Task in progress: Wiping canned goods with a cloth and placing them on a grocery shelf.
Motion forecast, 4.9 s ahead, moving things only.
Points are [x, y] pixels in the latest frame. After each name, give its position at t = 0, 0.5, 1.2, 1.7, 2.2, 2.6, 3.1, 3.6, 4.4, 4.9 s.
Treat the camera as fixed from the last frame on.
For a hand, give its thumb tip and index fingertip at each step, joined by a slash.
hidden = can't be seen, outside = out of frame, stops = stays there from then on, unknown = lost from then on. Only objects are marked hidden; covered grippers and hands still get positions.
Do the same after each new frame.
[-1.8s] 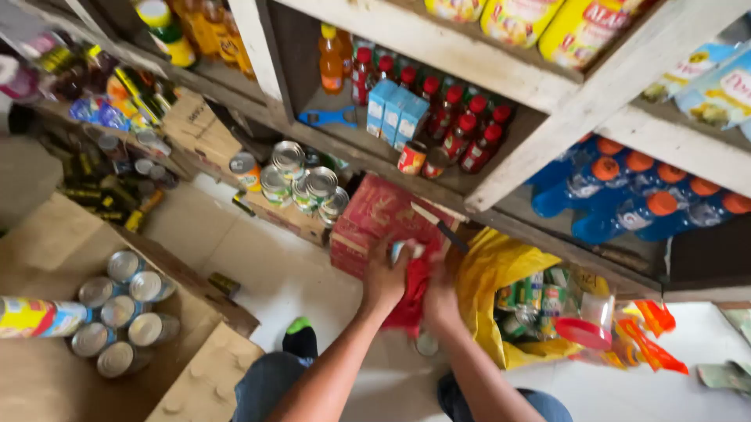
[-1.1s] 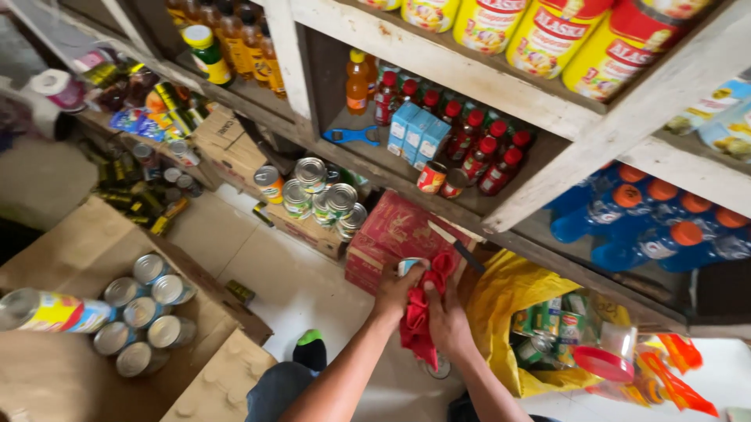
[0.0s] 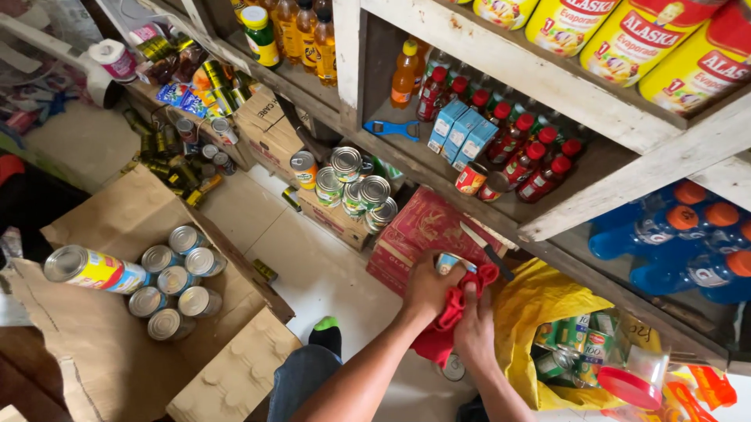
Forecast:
light blue Doreen milk can: [453, 268] [456, 278] [441, 271] [443, 271] [438, 264] [446, 280] stops
red cloth: [451, 314] [467, 299] [448, 311] [446, 301] [444, 298] [456, 291] [452, 299] [450, 300] [458, 289] [465, 282]
left hand: [460, 269]/[451, 262] [468, 282]/[446, 257] [465, 262]/[464, 267] [450, 249]/[450, 254] [454, 255]/[451, 255] [459, 262]/[455, 257] [449, 259]/[453, 262] [461, 263]/[452, 266] [465, 259]/[453, 268] [471, 261]/[454, 265]
right hand: [471, 291]/[464, 283] [469, 299]/[491, 272] [476, 282]/[472, 280] [459, 267]/[452, 269] [457, 270]/[453, 268] [453, 288]/[465, 277] [486, 268]/[465, 262] [484, 269]/[461, 262] [475, 267]/[471, 268] [469, 285]/[479, 269]

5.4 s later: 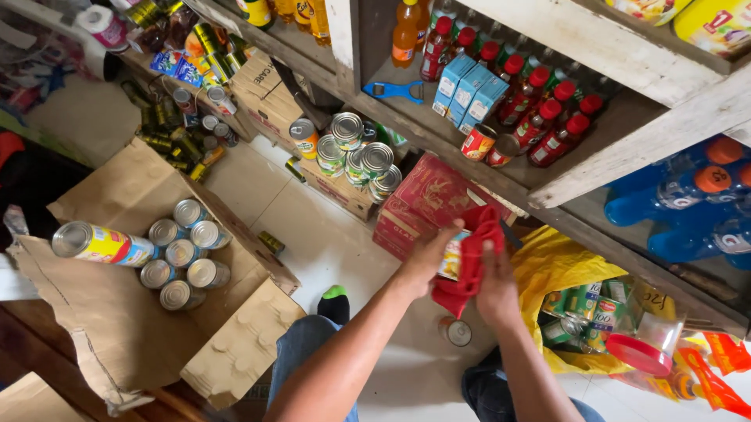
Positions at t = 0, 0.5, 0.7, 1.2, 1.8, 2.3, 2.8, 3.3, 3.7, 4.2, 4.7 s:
light blue Doreen milk can: [452, 254] [444, 238] [460, 256] [464, 262] [461, 260] [461, 258] [473, 263] [470, 259] [452, 254] [446, 247] [469, 252]
red cloth: [472, 258] [460, 260] [482, 259] [489, 251] [477, 265] [479, 253] [494, 263] [493, 241] [469, 242] [470, 248] [511, 231]
left hand: [464, 224]/[464, 240] [465, 220]/[456, 233] [468, 224]/[471, 236] [482, 228]/[480, 240] [481, 233]/[465, 235] [482, 232]/[462, 235] [470, 224]/[471, 241] [469, 208]/[477, 224] [456, 210]/[455, 227] [459, 234]/[449, 240] [468, 209]/[484, 230]
right hand: [482, 253]/[486, 238] [457, 250]/[479, 232] [487, 260]/[495, 232] [478, 244]/[485, 234] [514, 256]/[498, 255] [505, 243]/[480, 242] [516, 235]/[479, 232] [517, 230]/[499, 235] [474, 238]/[479, 231] [469, 249]/[471, 244] [540, 217]/[523, 220]

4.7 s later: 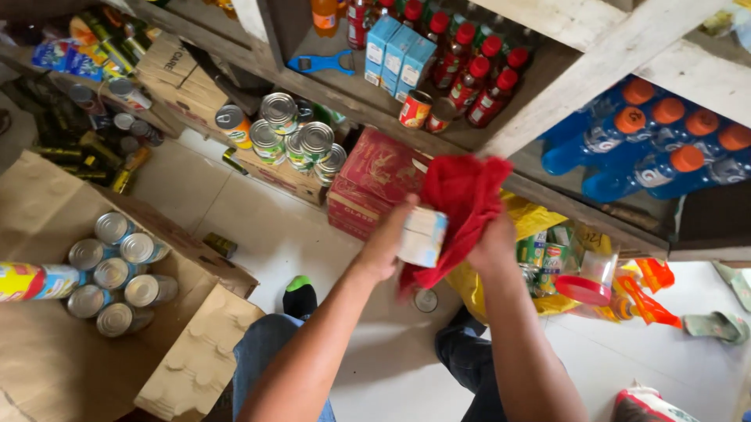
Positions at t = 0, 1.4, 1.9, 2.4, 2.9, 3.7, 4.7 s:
light blue Doreen milk can: [421, 236] [384, 232] [401, 226] [400, 228] [384, 215] [411, 235] [389, 217]
red cloth: [461, 209] [441, 243] [461, 212] [452, 218] [416, 217] [431, 231] [410, 229]
left hand: [415, 193]/[434, 211] [362, 191]/[410, 200] [394, 189]/[407, 204] [382, 184]/[419, 205] [391, 185]/[380, 194] [413, 201]/[410, 206] [376, 190]/[384, 196]
right hand: [486, 192]/[471, 197] [461, 228]/[451, 220] [458, 205]/[471, 200] [481, 181]/[462, 199] [397, 242]/[417, 205] [439, 206]/[441, 206] [404, 233]/[422, 216]

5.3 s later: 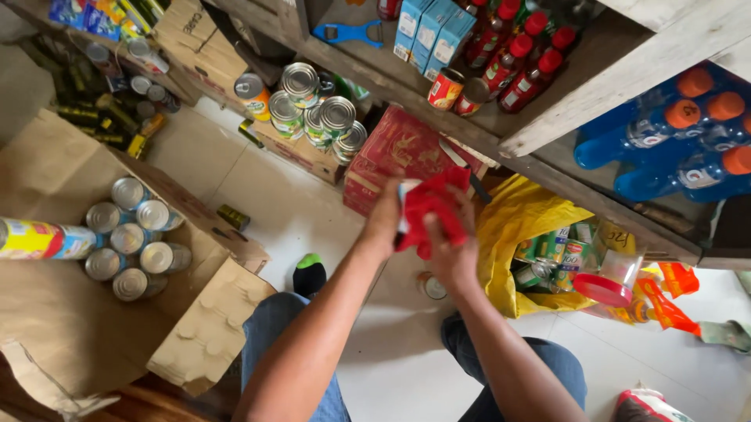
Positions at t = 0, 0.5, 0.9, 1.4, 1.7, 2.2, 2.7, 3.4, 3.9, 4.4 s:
light blue Doreen milk can: [407, 206] [407, 194] [414, 200] [416, 205] [412, 203] [405, 199] [402, 204] [427, 227] [427, 228] [414, 212]
red cloth: [433, 211] [422, 219] [433, 242] [430, 250] [435, 230] [433, 226] [432, 224] [448, 238] [448, 235] [436, 220]
left hand: [409, 169]/[425, 185] [395, 161]/[393, 173] [436, 188]/[404, 181] [435, 192]/[411, 185] [438, 193]/[414, 190] [426, 188]/[413, 184] [428, 188]/[411, 191] [435, 191]/[431, 193] [427, 191]/[430, 201] [409, 173]/[417, 188]
right hand: [425, 206]/[448, 183] [412, 221]/[439, 198] [427, 221]/[431, 229] [429, 230]/[428, 237] [438, 210]/[434, 215] [427, 196]/[428, 195] [424, 203]/[433, 202] [452, 183]/[462, 204] [456, 186]/[463, 196] [430, 195]/[443, 198]

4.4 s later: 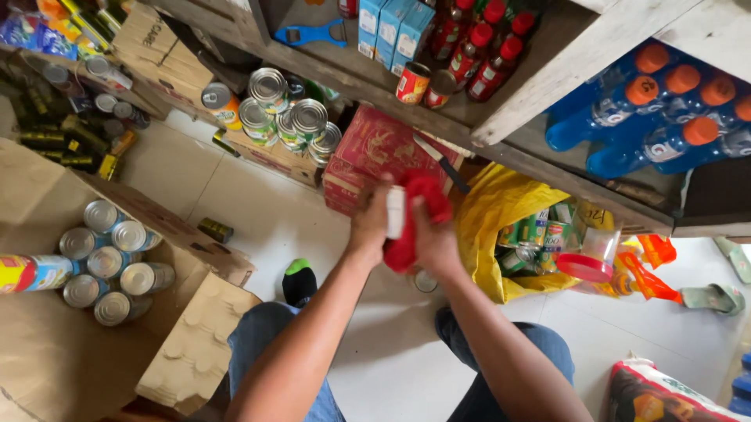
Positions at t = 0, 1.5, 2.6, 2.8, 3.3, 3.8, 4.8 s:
light blue Doreen milk can: [393, 212] [388, 209] [392, 198] [392, 198] [390, 197] [389, 204] [399, 215]
red cloth: [417, 218] [416, 228] [398, 241] [400, 233] [404, 230] [404, 238] [416, 232]
left hand: [385, 174]/[394, 188] [403, 195]/[391, 200] [381, 168]/[386, 169] [377, 169]/[384, 173] [376, 166]/[379, 173] [402, 185]/[391, 189] [408, 194]/[404, 199]
right hand: [407, 194]/[423, 196] [410, 206]/[429, 194] [404, 212]/[397, 209] [407, 204]/[391, 222] [398, 224]/[391, 225] [404, 216]/[389, 234] [424, 193]/[413, 216]

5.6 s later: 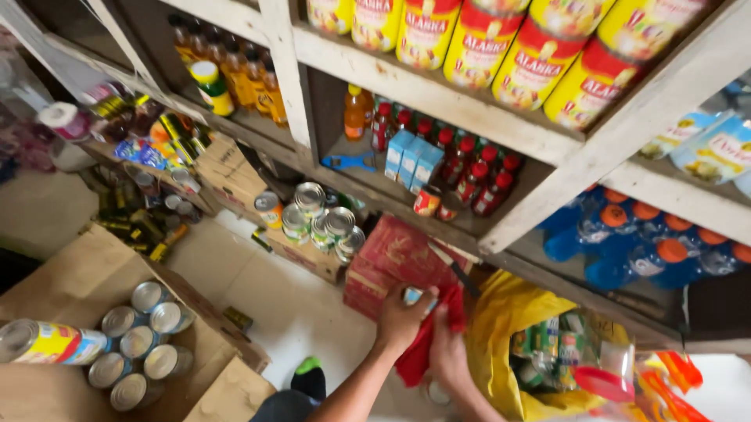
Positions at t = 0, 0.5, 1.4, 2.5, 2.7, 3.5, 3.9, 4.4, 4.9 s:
light blue Doreen milk can: [418, 302] [421, 308] [417, 316] [412, 299] [413, 307] [383, 289] [408, 299] stops
red cloth: [432, 333] [436, 326] [435, 316] [418, 330] [429, 321] [403, 312] [426, 309] [439, 304] [435, 307]
left hand: [432, 294]/[425, 299] [429, 298]/[429, 300] [425, 289]/[418, 298] [422, 275]/[409, 280] [421, 283]/[411, 293] [391, 264]/[377, 273] [415, 273]/[405, 280] [435, 283]/[414, 278] [425, 284]/[415, 284]
right hand: [444, 312]/[433, 306] [452, 304]/[439, 299] [452, 273]/[452, 279] [437, 285]/[417, 307] [443, 285]/[425, 303] [403, 303]/[415, 294] [426, 287]/[429, 293] [445, 275]/[434, 297] [437, 270]/[432, 298]

